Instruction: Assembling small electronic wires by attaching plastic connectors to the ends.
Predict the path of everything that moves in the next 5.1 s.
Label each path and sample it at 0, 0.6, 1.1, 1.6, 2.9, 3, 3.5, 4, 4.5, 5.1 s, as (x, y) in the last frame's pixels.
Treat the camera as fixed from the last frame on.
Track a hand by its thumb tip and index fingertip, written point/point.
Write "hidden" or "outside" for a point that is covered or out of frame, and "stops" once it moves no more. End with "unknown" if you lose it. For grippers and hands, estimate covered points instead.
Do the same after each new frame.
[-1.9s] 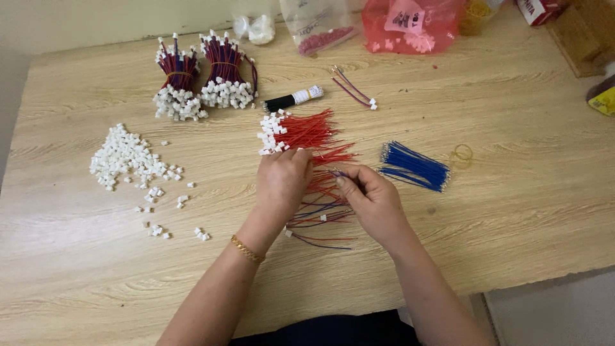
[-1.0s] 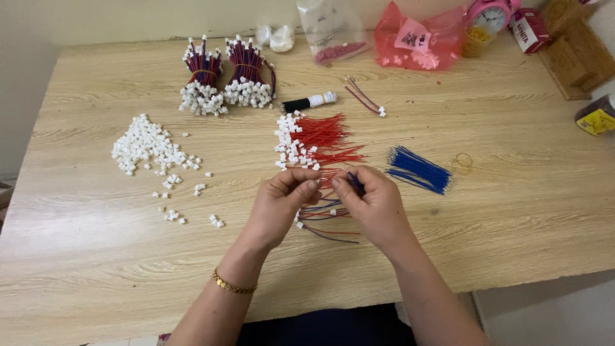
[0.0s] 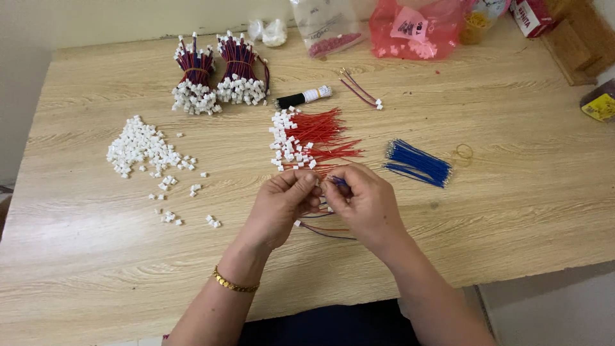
small bunch of blue wires: (339, 182) (390, 157) (362, 169) (351, 170) (337, 177) (335, 178) (339, 175) (335, 178) (380, 156) (361, 175)
red wire with white connector: (320, 183) (327, 197) hidden hidden hidden hidden hidden hidden hidden hidden
red wire with white connector: hidden hidden (324, 169) (324, 168) (317, 176) (317, 176) (319, 176) (321, 177) (319, 212) hidden
left hand: (312, 174)/(318, 180) (304, 190)/(302, 184) (311, 166)/(310, 168) (315, 175)/(318, 166) (310, 177)/(311, 160) (309, 177)/(311, 160) (311, 178)/(312, 162) (317, 178)/(318, 166) (299, 220)/(298, 208) (310, 207)/(308, 198)
right hand: (324, 184)/(327, 182) (380, 154)/(367, 157) (346, 168)/(343, 167) (335, 169)/(334, 168) (329, 178)/(329, 177) (327, 180)/(328, 177) (328, 178)/(332, 180) (326, 181)/(328, 182) (374, 160)/(365, 161) (357, 177)/(355, 181)

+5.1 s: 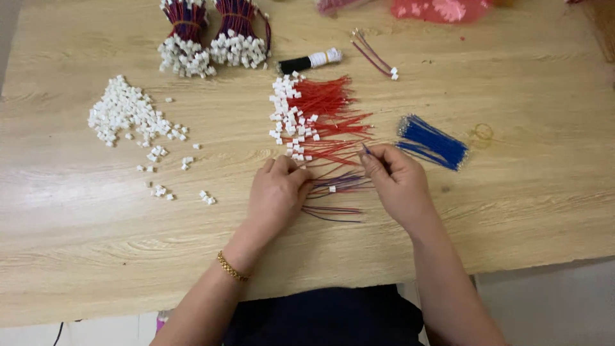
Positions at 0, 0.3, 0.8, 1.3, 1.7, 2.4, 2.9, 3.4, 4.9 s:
small bunch of blue wires: (370, 154) (373, 147) (333, 180) (333, 170) (329, 167) (337, 167) (335, 165) (331, 176) (349, 160)
red wire with white connector: (322, 164) (308, 165) (315, 169) (311, 159) (321, 165) (315, 165) (318, 167) (316, 176) hidden
left hand: (311, 185)/(310, 175) (276, 184)/(281, 174) (304, 178)/(305, 169) (304, 166)/(307, 158) (316, 170)/(320, 161) (303, 162)/(314, 155) (307, 166)/(316, 158) (310, 174)/(318, 168) (306, 154)/(308, 145)
right hand: (366, 157)/(363, 160) (371, 151)/(367, 151) (329, 183)/(322, 182) (334, 174)/(329, 171) (331, 170)/(324, 167) (328, 168)/(329, 165) (325, 170)/(330, 168) (316, 175)/(320, 176) (334, 158)/(334, 154)

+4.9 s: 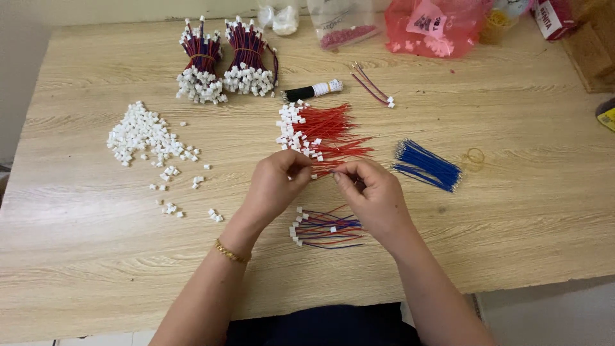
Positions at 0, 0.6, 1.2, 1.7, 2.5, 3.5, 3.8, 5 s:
small bunch of blue wires: hidden hidden hidden hidden (408, 159) (401, 161) (341, 179) (357, 179)
red wire with white connector: (319, 168) (316, 177) (322, 179) (325, 179) (340, 218) (353, 226) hidden hidden
left hand: (309, 172)/(312, 164) (307, 174)/(316, 168) (310, 176)/(318, 169) (316, 177)/(323, 172) (311, 205)/(317, 198) (309, 192)/(313, 176) (316, 180)/(319, 169) (316, 180)/(315, 173)
right hand: (337, 175)/(336, 172) (327, 182)/(328, 182) (332, 185)/(335, 186) (328, 183)/(332, 183) (404, 173)/(409, 173) (402, 159)/(401, 152) (344, 186)/(339, 185) (346, 178)/(342, 181)

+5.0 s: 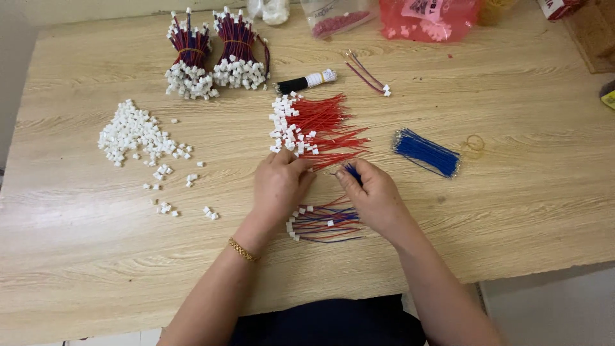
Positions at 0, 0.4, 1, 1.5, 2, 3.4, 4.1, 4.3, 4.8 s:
small bunch of blue wires: (353, 172) (349, 170) (334, 169) (332, 170) (329, 173) (340, 170) (340, 172) (335, 172) (334, 173)
left hand: (312, 175)/(311, 167) (308, 169)/(306, 162) (299, 168)/(308, 161) (299, 168)/(308, 162) (306, 171)/(312, 164) (305, 173)/(310, 164) (303, 166)/(311, 162) stops
right hand: (341, 172)/(338, 175) (336, 170)/(334, 174) (324, 172)/(327, 165) (320, 172)/(325, 167) (320, 176)/(323, 171) (329, 170)/(326, 174) (324, 177)/(328, 170) (325, 175)/(329, 167) (321, 178)/(325, 167)

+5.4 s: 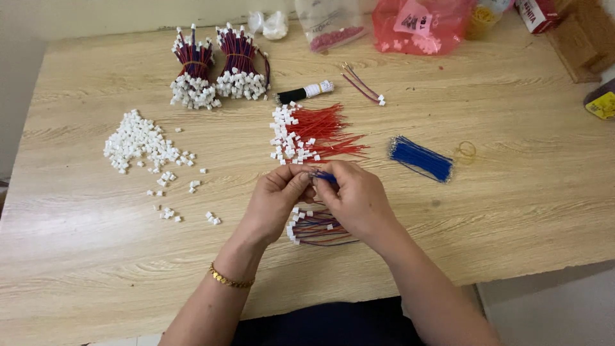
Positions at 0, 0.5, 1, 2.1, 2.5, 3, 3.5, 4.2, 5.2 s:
small bunch of blue wires: (326, 177) (356, 157) (331, 175) (346, 177) (341, 178) (336, 177) (335, 177) (386, 145) (346, 173)
red wire with white connector: (312, 177) (318, 202) (318, 202) hidden hidden hidden hidden hidden hidden
left hand: (306, 174)/(313, 173) (288, 193)/(291, 184) (289, 185)/(287, 180) (307, 179)/(316, 173) (304, 176)/(312, 171) (305, 178)/(313, 173) (308, 178)/(315, 174) (298, 182)/(299, 176) (305, 174)/(311, 168)
right hand: (317, 182)/(319, 175) (345, 158)/(335, 160) (328, 178)/(326, 181) (327, 180)/(329, 178) (322, 180)/(328, 180) (321, 181)/(326, 183) (323, 182)/(329, 182) (375, 146)/(362, 148) (327, 174)/(329, 171)

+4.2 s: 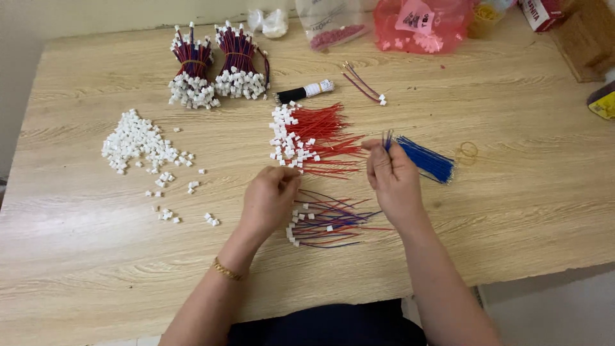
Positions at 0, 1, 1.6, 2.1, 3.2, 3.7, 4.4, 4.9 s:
small bunch of blue wires: (387, 145) (347, 174) (339, 177) (334, 177) (360, 166) (356, 170) (358, 170) (365, 165)
left hand: (298, 182)/(299, 176) (305, 175)/(311, 168) (303, 176)/(311, 170) (312, 177)/(320, 170) (319, 160)/(319, 152) (317, 157)/(320, 155) (321, 155)/(316, 155) (323, 160)/(319, 158)
right hand: (376, 146)/(363, 149) (328, 175)/(329, 172) (322, 182)/(324, 181) (320, 179)/(324, 180) (344, 166)/(342, 166) (341, 166)/(338, 168) (341, 168)/(339, 167) (349, 163)/(346, 165)

